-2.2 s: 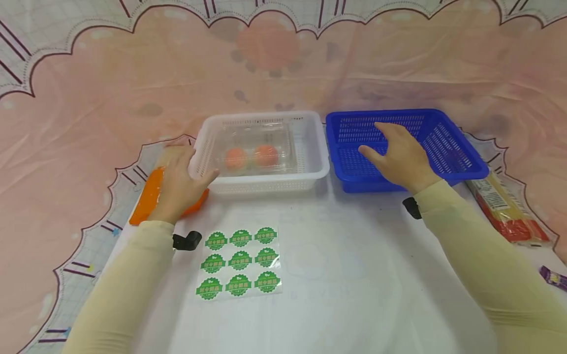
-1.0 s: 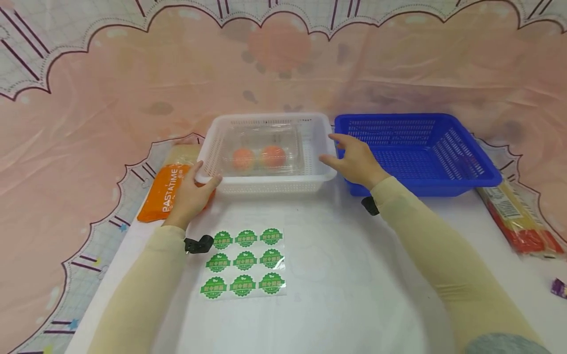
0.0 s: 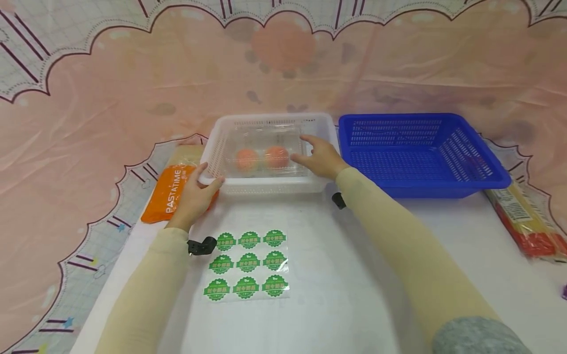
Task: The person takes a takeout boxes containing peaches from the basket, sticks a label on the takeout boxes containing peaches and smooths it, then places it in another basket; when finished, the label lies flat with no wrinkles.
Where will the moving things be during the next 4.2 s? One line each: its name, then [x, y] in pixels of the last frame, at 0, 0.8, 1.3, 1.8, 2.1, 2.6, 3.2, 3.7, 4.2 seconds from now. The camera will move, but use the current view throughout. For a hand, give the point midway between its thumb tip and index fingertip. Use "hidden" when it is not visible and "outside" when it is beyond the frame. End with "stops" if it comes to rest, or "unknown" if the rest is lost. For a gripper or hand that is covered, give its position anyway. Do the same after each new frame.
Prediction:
right hand: [289, 146] [286, 144] [283, 147] [283, 149] [283, 149] [284, 148] [288, 140] [290, 137] [292, 131]

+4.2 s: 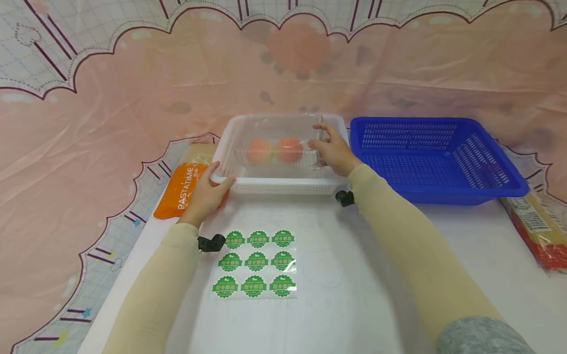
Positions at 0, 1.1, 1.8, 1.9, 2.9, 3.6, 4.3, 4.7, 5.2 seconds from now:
clear takeout box with two peaches: [278, 143] [294, 144] [316, 158] [319, 160] [346, 188] [357, 203] [364, 218] [364, 228] [361, 237]
right hand: [304, 132] [330, 133] [355, 151] [357, 153] [390, 185] [406, 201] [413, 216] [409, 226] [404, 233]

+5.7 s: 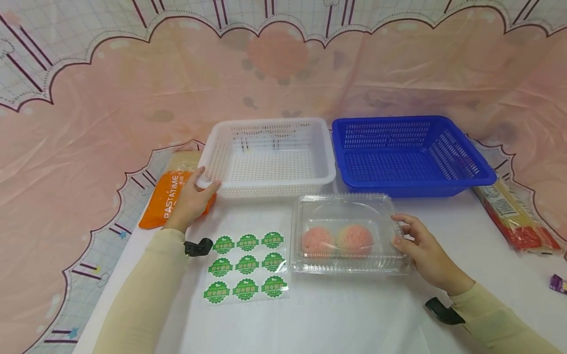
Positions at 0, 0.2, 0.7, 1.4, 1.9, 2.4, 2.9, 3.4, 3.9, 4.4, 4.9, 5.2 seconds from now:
clear takeout box with two peaches: [348, 234] [349, 234] [352, 231] [357, 227] [356, 225] [354, 223] stops
left hand: [206, 172] [206, 173] [206, 172] [206, 172] [206, 172] [206, 172] [206, 172] [206, 172] [203, 174] [198, 180] [196, 198] [199, 213]
right hand: [385, 228] [385, 227] [388, 223] [392, 218] [392, 216] [390, 213] [387, 211] [388, 211] [388, 212] [390, 213] [398, 210] [398, 208]

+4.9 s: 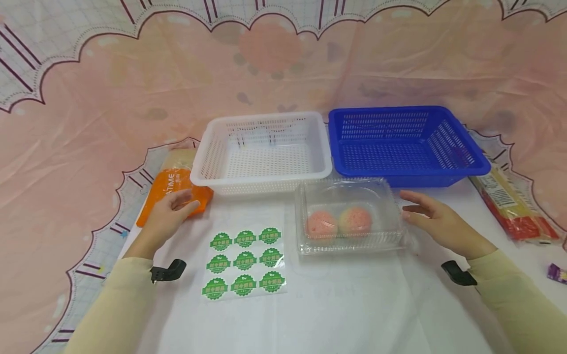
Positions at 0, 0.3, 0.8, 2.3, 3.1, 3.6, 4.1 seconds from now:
left hand: [192, 196] [195, 211] [201, 226] [217, 238] stops
right hand: [395, 203] [394, 201] [382, 202] [342, 211] [336, 213] stops

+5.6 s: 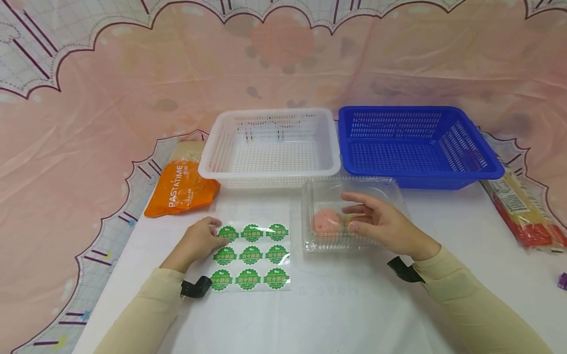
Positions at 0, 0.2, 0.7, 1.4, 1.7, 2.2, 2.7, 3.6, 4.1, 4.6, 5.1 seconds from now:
sheet of green labels: [251, 256] [252, 256] [252, 254] [251, 253] [251, 248] [252, 239] [252, 233] [256, 223] [256, 220] [252, 223] [251, 226]
round green label sticker: [228, 234] [228, 234] [228, 233] [227, 230] [226, 224] [224, 215] [224, 209] [232, 206] [234, 206] stops
left hand: [219, 234] [221, 235] [224, 230] [221, 225] [220, 216] [220, 207] [219, 200] [229, 195] [232, 195] [235, 202] [234, 201]
right hand: [339, 210] [339, 210] [339, 209] [338, 209] [339, 209] [337, 210] [325, 208] [282, 211] [261, 214] [247, 212] [241, 212]

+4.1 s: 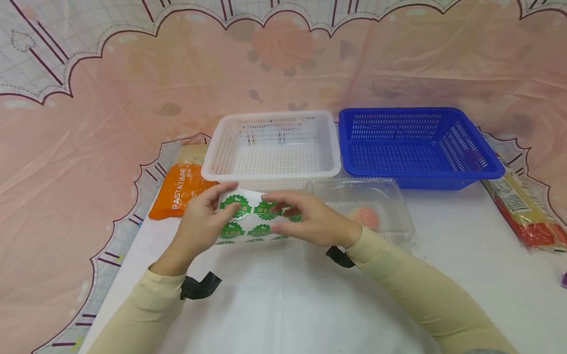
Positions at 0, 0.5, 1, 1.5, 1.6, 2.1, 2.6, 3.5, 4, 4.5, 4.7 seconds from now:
sheet of green labels: [257, 220] [254, 223] [252, 225] [254, 220] [254, 220] [254, 218] [251, 218] [252, 228] [254, 233] [250, 229] [250, 227]
round green label sticker: [236, 206] [240, 208] [238, 209] [240, 207] [242, 207] [257, 198] [272, 193] [310, 188] [319, 188] [322, 187] [324, 187]
left hand: [234, 195] [237, 202] [236, 201] [236, 202] [236, 202] [231, 199] [225, 201] [223, 202] [227, 205] [220, 203] [220, 202]
right hand: [261, 213] [249, 211] [242, 212] [244, 210] [245, 208] [257, 198] [273, 193] [310, 187] [319, 188] [322, 187] [325, 186]

